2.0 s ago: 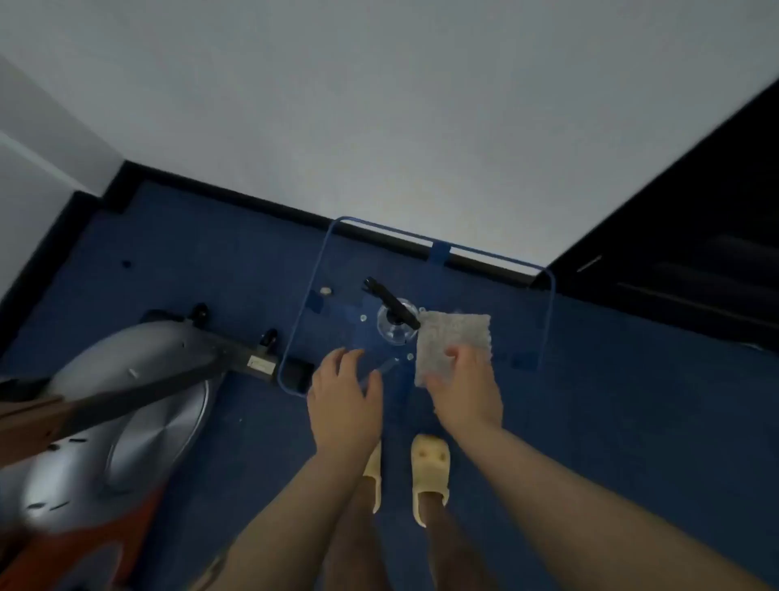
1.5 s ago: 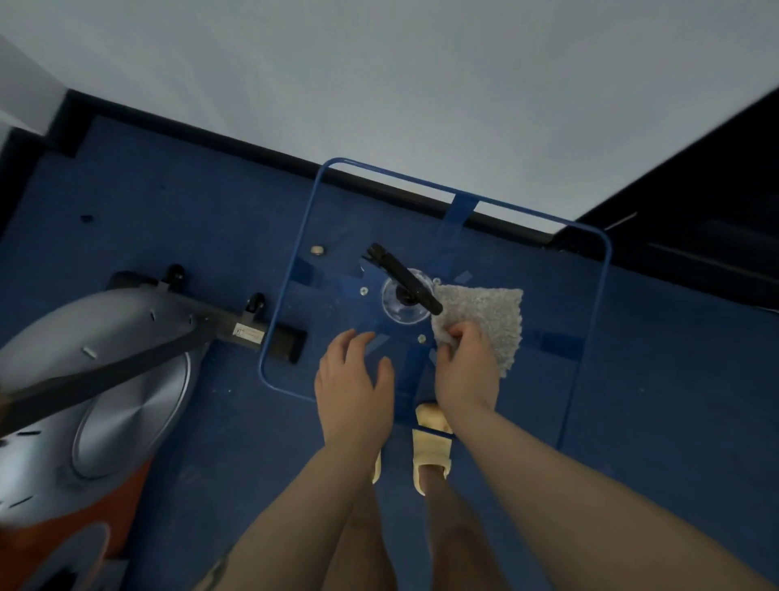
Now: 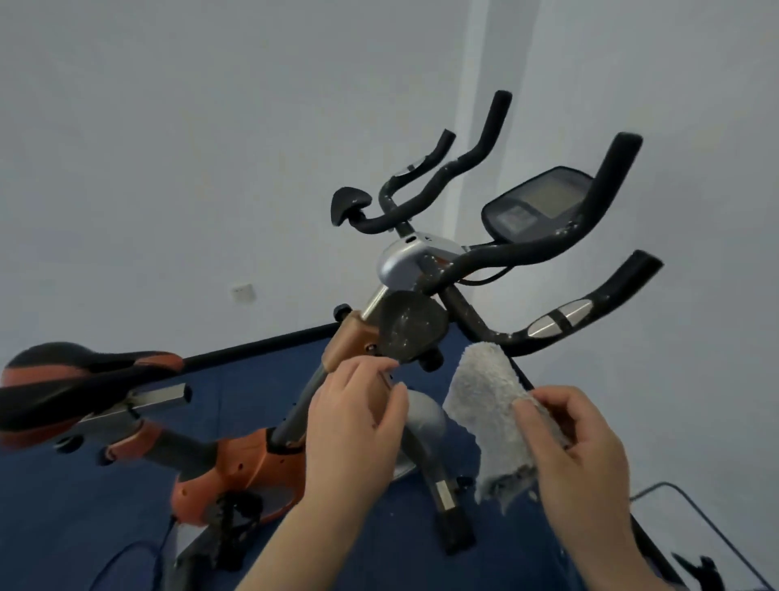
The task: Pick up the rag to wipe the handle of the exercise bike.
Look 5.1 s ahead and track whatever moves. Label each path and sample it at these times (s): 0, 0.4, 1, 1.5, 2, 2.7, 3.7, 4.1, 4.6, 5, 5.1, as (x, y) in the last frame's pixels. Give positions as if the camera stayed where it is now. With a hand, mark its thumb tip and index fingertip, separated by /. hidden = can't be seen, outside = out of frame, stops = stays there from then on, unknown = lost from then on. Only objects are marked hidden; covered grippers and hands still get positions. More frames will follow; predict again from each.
light gray rag: (495, 418) (462, 369) (409, 296) (413, 305) (421, 327) (414, 306) (403, 347) (409, 337) (411, 327) (401, 340) (420, 334)
left hand: (406, 384)/(404, 368) (353, 334)/(366, 320) (375, 307)/(386, 293) (384, 304)/(397, 289) (381, 302)/(396, 285) (384, 304)/(398, 288) (371, 312)/(389, 292) (376, 302)/(390, 295) (380, 310)/(393, 298) (378, 307)/(391, 288) (379, 306)/(395, 285)
right hand: (516, 406)/(521, 409) (478, 348)/(476, 349) (394, 306)/(401, 283) (412, 313)/(413, 303) (407, 332)/(418, 332) (398, 313)/(409, 310) (408, 297)/(418, 291) (405, 313)/(412, 307) (395, 332)/(406, 315) (388, 353)/(377, 349) (412, 324)/(403, 307)

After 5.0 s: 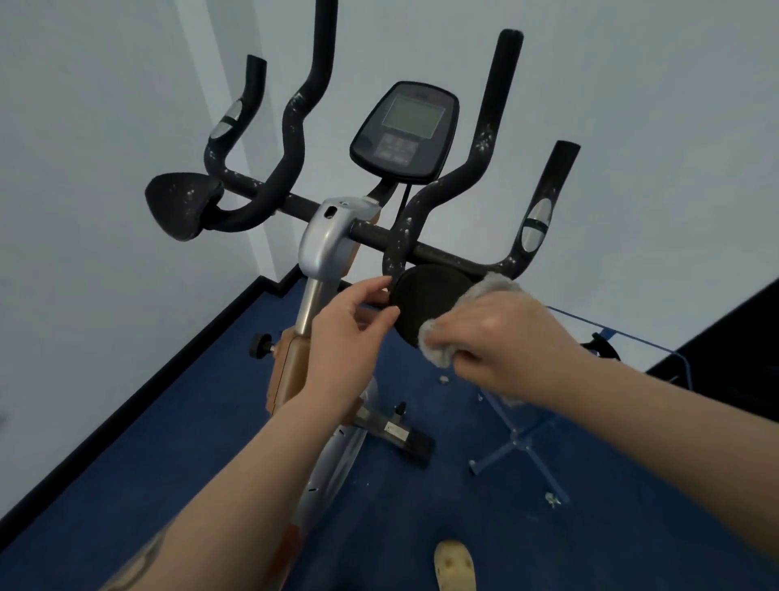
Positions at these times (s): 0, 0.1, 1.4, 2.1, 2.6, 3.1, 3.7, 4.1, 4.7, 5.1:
light gray rag: (453, 324) (482, 305) (480, 317) (502, 236) (460, 258) (482, 229) (528, 249) (552, 205) (604, 155) (613, 178)
left hand: (395, 307)/(395, 277) (394, 305)/(399, 271) (412, 302)/(399, 284) (464, 276)/(427, 253) (465, 277)/(433, 258) (452, 251)/(451, 241) (504, 243)/(499, 250) (523, 253)/(501, 252) (542, 260)/(515, 248) (542, 259)/(511, 250)
right hand: (462, 346)/(441, 350) (477, 300)/(453, 288) (466, 293)/(455, 279) (477, 229)/(470, 213) (432, 254)/(422, 254) (464, 229)/(456, 223) (519, 246)/(511, 237) (540, 190)/(536, 188) (600, 126)/(593, 123) (588, 131)/(580, 127)

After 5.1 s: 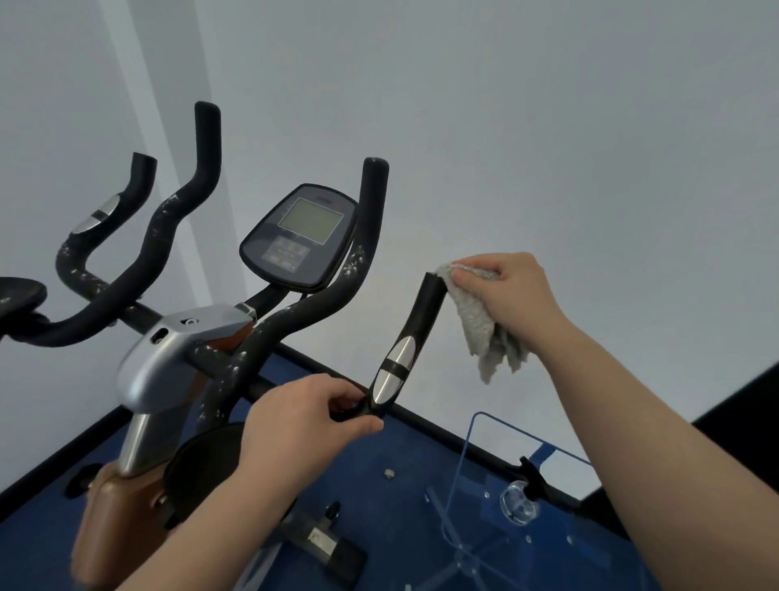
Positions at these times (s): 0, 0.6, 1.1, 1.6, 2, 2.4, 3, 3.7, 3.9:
light gray rag: (481, 319) (408, 369) (451, 322) (346, 462) (341, 450) (303, 430) (237, 392) (222, 407) (255, 387)
left hand: (386, 418)/(363, 396) (385, 415)/(362, 396) (296, 408)/(313, 397) (236, 421)/(224, 416) (230, 422)/(214, 421) (233, 418)/(206, 423) (208, 459)/(196, 441) (205, 457)/(192, 446) (205, 458)/(192, 449)
right hand: (452, 267)/(445, 261) (436, 316)/(423, 328) (409, 322)/(409, 320) (292, 387)/(309, 398) (308, 416)/(281, 399) (265, 394)/(243, 382) (224, 386)/(196, 380) (215, 412)/(190, 430) (240, 367)/(212, 387)

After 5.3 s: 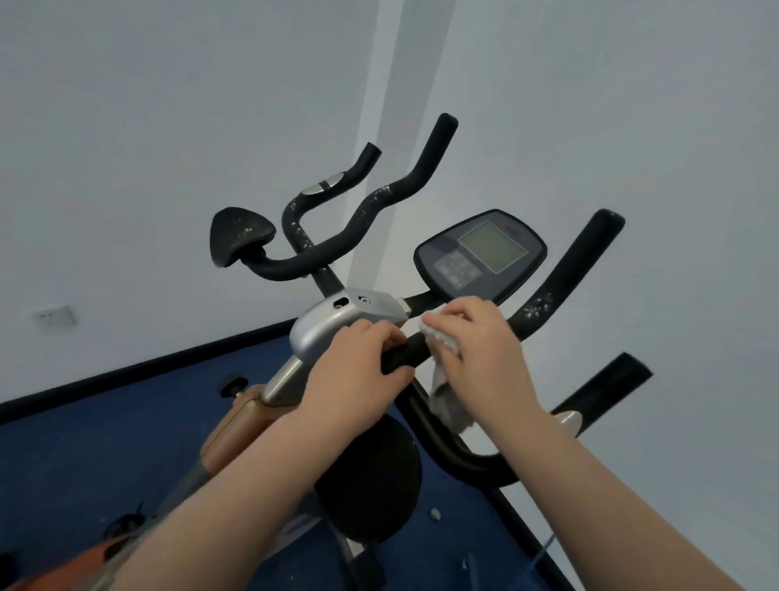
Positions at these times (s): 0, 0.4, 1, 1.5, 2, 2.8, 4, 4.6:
light gray rag: (444, 375) (492, 365) (507, 366) (513, 347) (567, 322) (632, 259) (558, 296) (481, 379)
left hand: (413, 367)/(411, 341) (427, 357)/(429, 332) (425, 350)/(428, 324) (490, 330)/(489, 312) (494, 333)/(490, 317) (516, 335)/(513, 317) (432, 347)/(449, 309) (408, 368)/(412, 336)
right hand: (434, 334)/(427, 317) (484, 324)/(477, 312) (499, 334)/(490, 312) (504, 320)/(500, 306) (560, 286)/(556, 266) (622, 202)/(614, 187) (555, 286)/(558, 278) (477, 319)/(471, 304)

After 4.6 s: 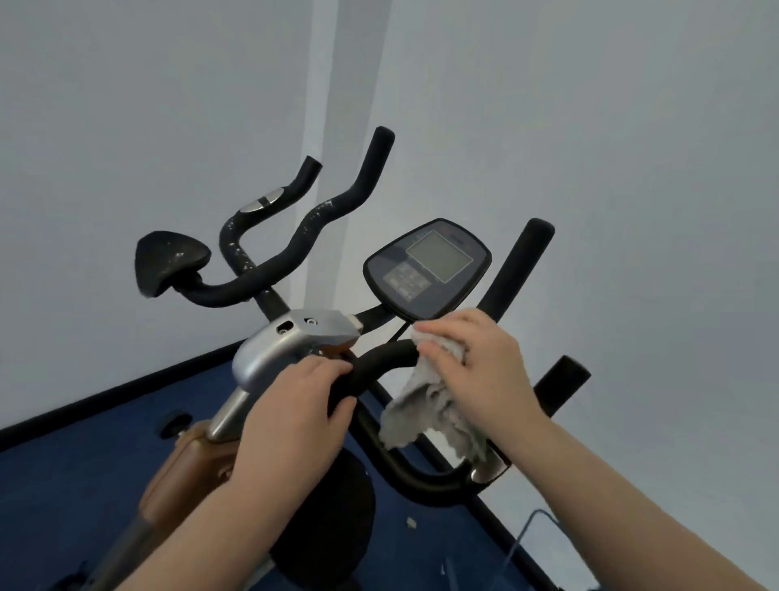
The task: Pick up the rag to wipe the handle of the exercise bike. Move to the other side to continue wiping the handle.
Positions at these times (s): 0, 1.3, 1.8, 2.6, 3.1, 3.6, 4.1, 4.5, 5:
light gray rag: (430, 396) (364, 360) (344, 358) (432, 357) (332, 382) (272, 433) outside hidden hidden
left hand: (356, 392)/(359, 357) (308, 408)/(319, 403) (307, 410)/(315, 405) (306, 411)/(316, 405) (288, 422)/(304, 414) (144, 489)/(156, 494) unknown
right hand: (422, 335)/(414, 320) (343, 338)/(331, 338) (319, 329)/(307, 327) (383, 326)/(367, 329) (339, 394)/(314, 389) (246, 456)/(234, 417) outside unknown

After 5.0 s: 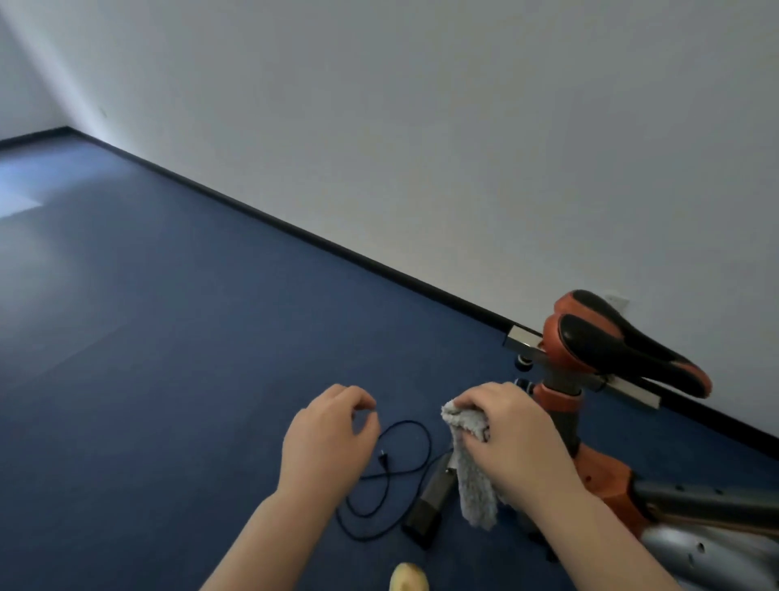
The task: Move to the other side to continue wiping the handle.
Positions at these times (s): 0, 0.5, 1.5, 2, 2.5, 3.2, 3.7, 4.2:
light gray rag: (472, 461) (427, 305) (464, 227) (550, 207) (647, 209) outside outside outside
left hand: (373, 407)/(377, 406) (364, 274)/(369, 274) (453, 188)/(459, 191) (547, 176)/(553, 179) (663, 177)/(667, 178) outside outside outside
right hand: (463, 430)/(452, 413) (420, 286)/(415, 276) (477, 215)/(480, 211) (567, 197)/(570, 193) (673, 204)/(680, 202) outside outside outside

